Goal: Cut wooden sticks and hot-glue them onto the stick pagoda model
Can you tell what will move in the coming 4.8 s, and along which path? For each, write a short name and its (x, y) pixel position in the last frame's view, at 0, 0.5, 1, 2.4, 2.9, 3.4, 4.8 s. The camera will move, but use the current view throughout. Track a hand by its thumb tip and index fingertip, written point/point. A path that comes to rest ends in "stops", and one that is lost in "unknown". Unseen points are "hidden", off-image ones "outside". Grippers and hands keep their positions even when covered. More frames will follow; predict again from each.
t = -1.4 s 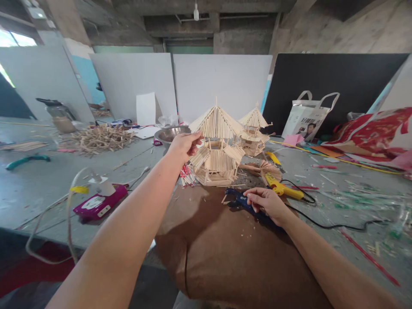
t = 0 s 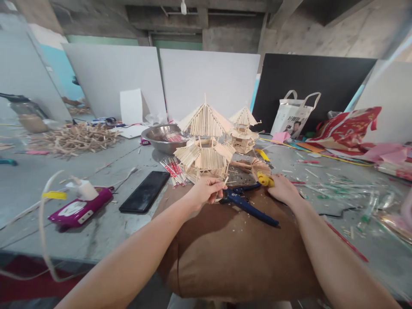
yellow hot glue gun: (264, 179) (260, 179) (252, 189) hidden (259, 178) hidden (198, 112)
short wooden stick: (226, 181) (222, 178) (222, 179) (223, 179) (223, 178) (215, 173) (212, 173)
left hand: (226, 185)/(226, 190) (221, 177)/(221, 185) (222, 179)/(221, 186) (222, 180)/(222, 188) (222, 180)/(221, 188) (215, 174)/(217, 183) (212, 173)/(213, 182)
right hand: (271, 188)/(267, 181) (251, 187)/(251, 184) (245, 196)/(248, 197) unknown

